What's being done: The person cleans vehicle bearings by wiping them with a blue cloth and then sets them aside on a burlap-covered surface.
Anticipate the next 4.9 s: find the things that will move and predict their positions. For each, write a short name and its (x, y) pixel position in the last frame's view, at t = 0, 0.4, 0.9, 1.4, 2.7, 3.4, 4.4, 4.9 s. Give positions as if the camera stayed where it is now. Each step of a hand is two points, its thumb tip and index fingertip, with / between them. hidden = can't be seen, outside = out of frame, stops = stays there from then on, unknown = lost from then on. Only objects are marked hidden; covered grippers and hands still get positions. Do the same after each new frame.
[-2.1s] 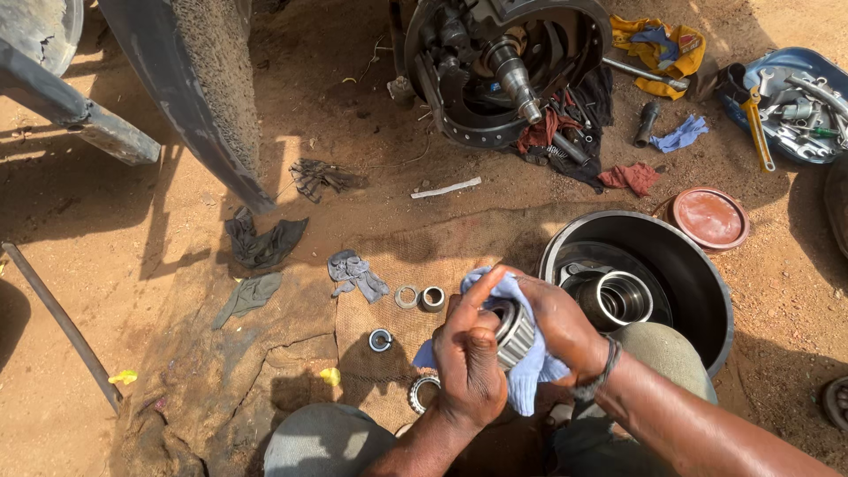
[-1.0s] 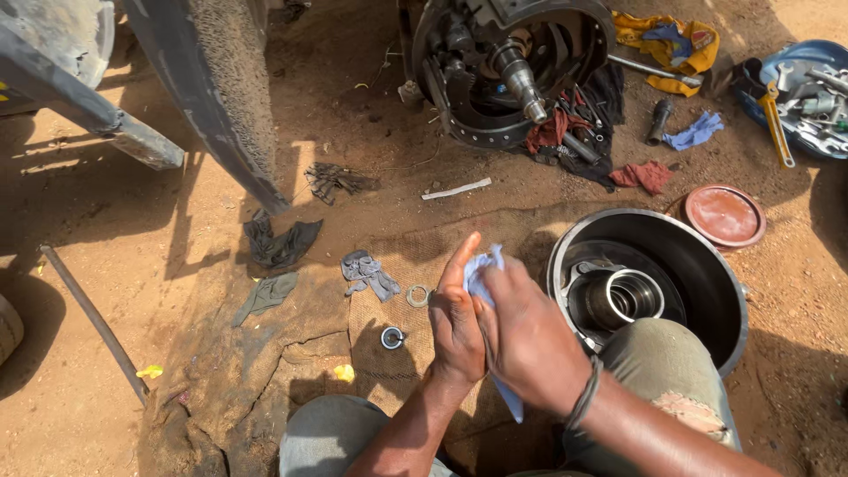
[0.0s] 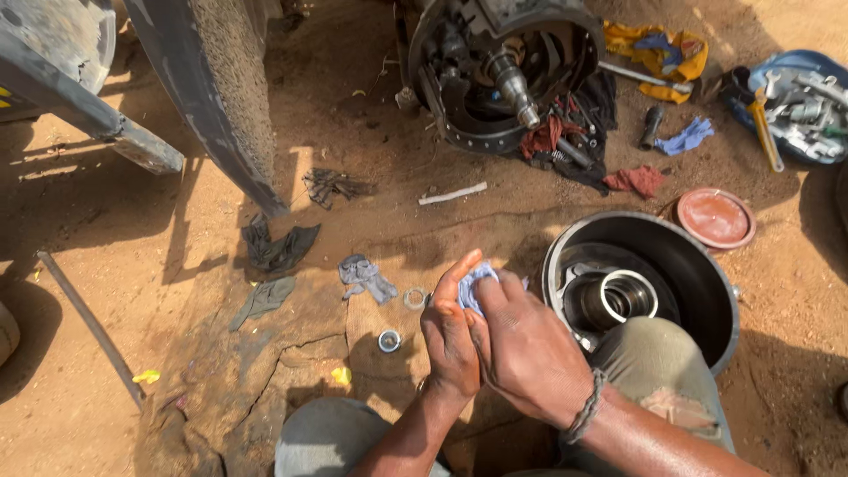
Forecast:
large tapered roller bearing: (490, 320) (489, 319) (488, 317) hidden (511, 330) (503, 324) (493, 333) (498, 346)
light blue wiping cloth: (477, 288) (478, 291) (507, 336) (483, 303) (525, 322) (515, 331) (497, 297) (491, 315)
left hand: (442, 301)/(477, 256) (430, 291)/(471, 253) (442, 287)/(472, 254) (454, 287)/(483, 248) (471, 326)/(489, 263) (450, 295)/(490, 257) (448, 303)/(486, 255) (453, 337)/(482, 270)
right hand: (480, 315)/(494, 303) (481, 317)/(493, 292) (498, 278)/(477, 298) (492, 297)/(490, 291) (493, 290)/(478, 312) (497, 279)/(477, 300) (499, 297)/(503, 290) (501, 290)/(473, 290)

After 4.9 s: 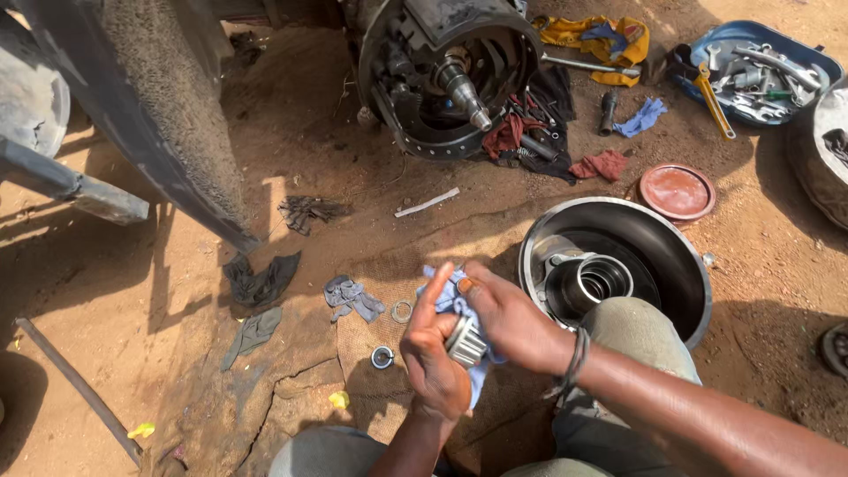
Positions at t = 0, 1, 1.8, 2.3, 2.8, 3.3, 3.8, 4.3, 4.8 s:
large tapered roller bearing: (465, 341) hidden (432, 352) (446, 343) (443, 359) (474, 382) (518, 415) (515, 349) (435, 337)
light blue wiping cloth: (460, 311) (498, 294) (438, 333) (510, 340) (549, 392) (524, 383) (544, 338) (534, 330) (566, 358)
left hand: (416, 338)/(444, 269) (503, 319)/(505, 322) (413, 308)/(427, 322) (430, 303)/(442, 322) (416, 311)/(436, 315) (447, 343)/(461, 300) (495, 383)/(495, 319) (544, 365)/(467, 308) (474, 342)/(464, 326)
right hand: (466, 286)/(440, 290) (526, 271)/(496, 264) (458, 389)/(448, 333) (510, 305)/(505, 319) (513, 327)/(495, 340) (488, 357)/(460, 358) (514, 306)/(471, 315) (521, 292)/(463, 296) (574, 295)/(497, 309)

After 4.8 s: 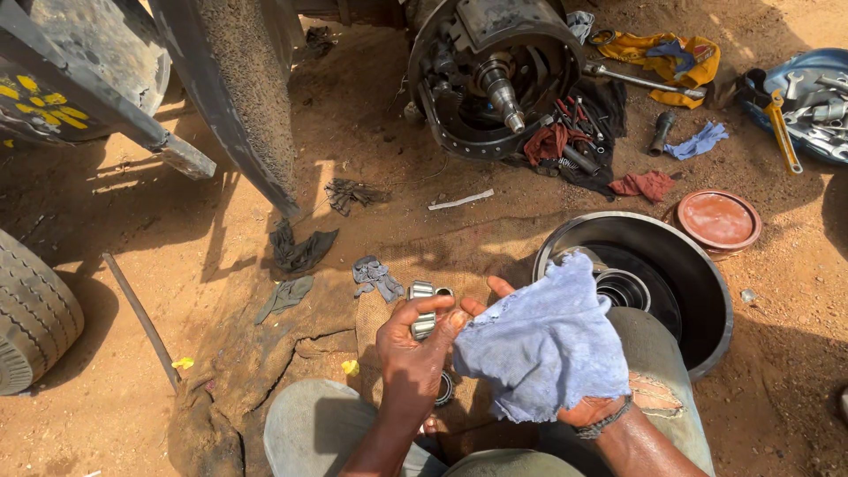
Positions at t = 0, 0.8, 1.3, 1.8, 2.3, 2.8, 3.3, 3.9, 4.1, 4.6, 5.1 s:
large tapered roller bearing: (424, 310) (550, 339) (564, 331) (549, 351) (505, 350) (504, 351) (504, 356) (504, 368) (497, 358) (483, 350) (481, 351)
light blue wiping cloth: (543, 342) (669, 405) (608, 397) (620, 416) (565, 403) (557, 406) (542, 404) (550, 441) (560, 413) (532, 423) (553, 369)
left hand: (459, 318)/(453, 303) (572, 359)/(571, 367) (586, 348)/(588, 355) (530, 315)/(546, 308) (480, 325)/(488, 314) (485, 324)/(496, 318) (484, 325)/(501, 328) (487, 326)/(512, 341) (474, 323)/(502, 334) (454, 333)/(488, 325) (447, 316)/(478, 322)
right hand: (556, 283)/(485, 292) (718, 397)/(688, 384) (628, 396)/(632, 390) (620, 369)/(623, 366) (519, 336)/(531, 328) (528, 338)/(529, 327) (517, 353)/(521, 340) (504, 371)/(500, 361) (516, 344)/(524, 343) (505, 358)/(507, 360) (501, 398)/(500, 370)

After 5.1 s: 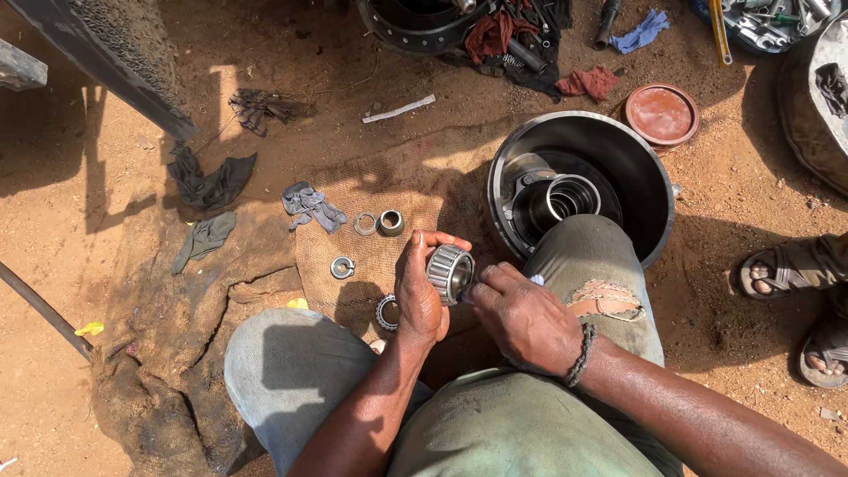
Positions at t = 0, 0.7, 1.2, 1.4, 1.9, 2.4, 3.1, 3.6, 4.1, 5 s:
large tapered roller bearing: (450, 273) (453, 277) (462, 282) (451, 281) (461, 280) (440, 268) (447, 282) (469, 281) (530, 277) (498, 293)
light blue wiping cloth: (529, 288) (475, 340) (492, 328) (485, 335) (487, 327) (476, 364) (506, 328) (485, 288) (484, 288) (460, 289)
left hand: (412, 236)/(446, 241) (423, 231)/(458, 247) (430, 242)/(464, 250) (420, 238)/(457, 248) (450, 257)/(463, 254) (389, 229)/(435, 231) (392, 237)/(455, 240) (440, 264)/(466, 221) (463, 297)/(448, 252) (428, 237)/(430, 222)
right hand: (474, 319)/(473, 291) (458, 318)/(452, 290) (467, 269)/(477, 263) (462, 291)/(467, 279) (474, 266)/(474, 271) (475, 305)/(466, 311) (532, 273)/(522, 247) (503, 251)/(488, 255) (540, 266)/(504, 245) (491, 291)/(476, 268)

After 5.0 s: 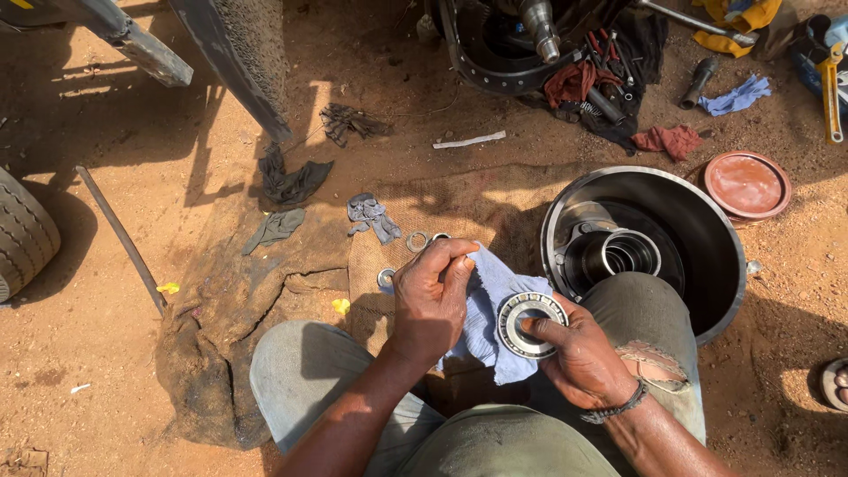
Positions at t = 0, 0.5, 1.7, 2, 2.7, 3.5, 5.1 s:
large tapered roller bearing: (531, 325) (501, 374) (502, 324) (492, 303) (502, 308) (486, 314) (480, 298)
light blue wiping cloth: (494, 314) (426, 267) (470, 325) (466, 293) (445, 293) (452, 291) (444, 284)
left hand: (470, 259)/(475, 247) (406, 278)/(421, 251) (481, 320)/(483, 294) (473, 314)/(470, 297) (470, 308)/(479, 292) (486, 300)/(488, 281) (468, 296)/(480, 287)
right hand: (525, 322)/(514, 298) (510, 373)/(483, 317) (502, 325)/(507, 308) (486, 323)/(498, 290) (499, 319)/(501, 287) (489, 332)/(491, 301) (488, 274)/(491, 272)

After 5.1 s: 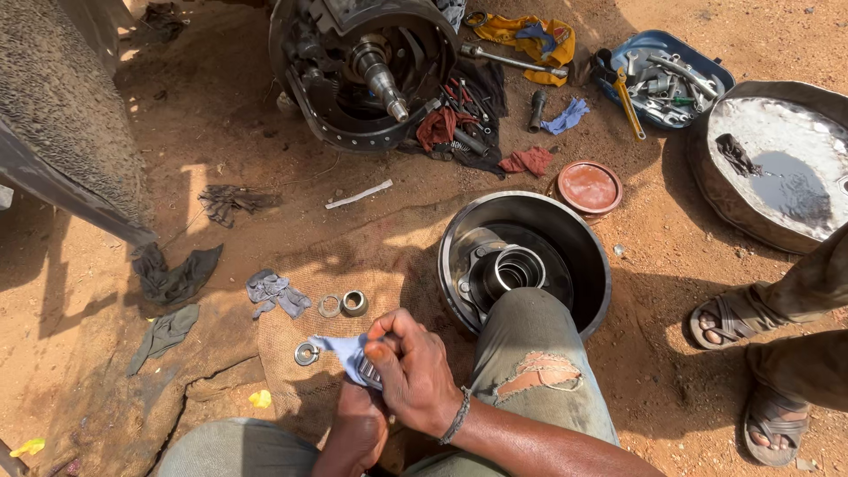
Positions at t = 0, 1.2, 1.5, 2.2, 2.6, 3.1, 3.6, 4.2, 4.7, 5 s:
large tapered roller bearing: (371, 367) (350, 341) (399, 336) (392, 346) (400, 345) (378, 348) (380, 354) (378, 337) (366, 334) (377, 332)
light blue wiping cloth: (347, 354) (318, 346) (354, 335) (370, 390) (392, 388) (335, 351) (340, 360) (366, 387) (331, 330) (318, 331)
left hand: (373, 361)/(386, 346) (359, 330)/(354, 319) (410, 332)/(412, 327) (389, 360)/(390, 340) (402, 362)/(401, 337) (391, 362)/(384, 341) (364, 336)/(381, 318) (388, 331)/(397, 318) (378, 333)/(374, 318) (360, 328)/(364, 310)
right hand: (371, 343)/(380, 335) (323, 364)/(346, 316) (369, 337)/(386, 312) (365, 342)/(386, 323) (358, 369)/(394, 320) (343, 363)/(375, 325) (343, 354)/(368, 321) (341, 346)/(370, 310) (342, 326)/(359, 314) (341, 325)/(363, 307)

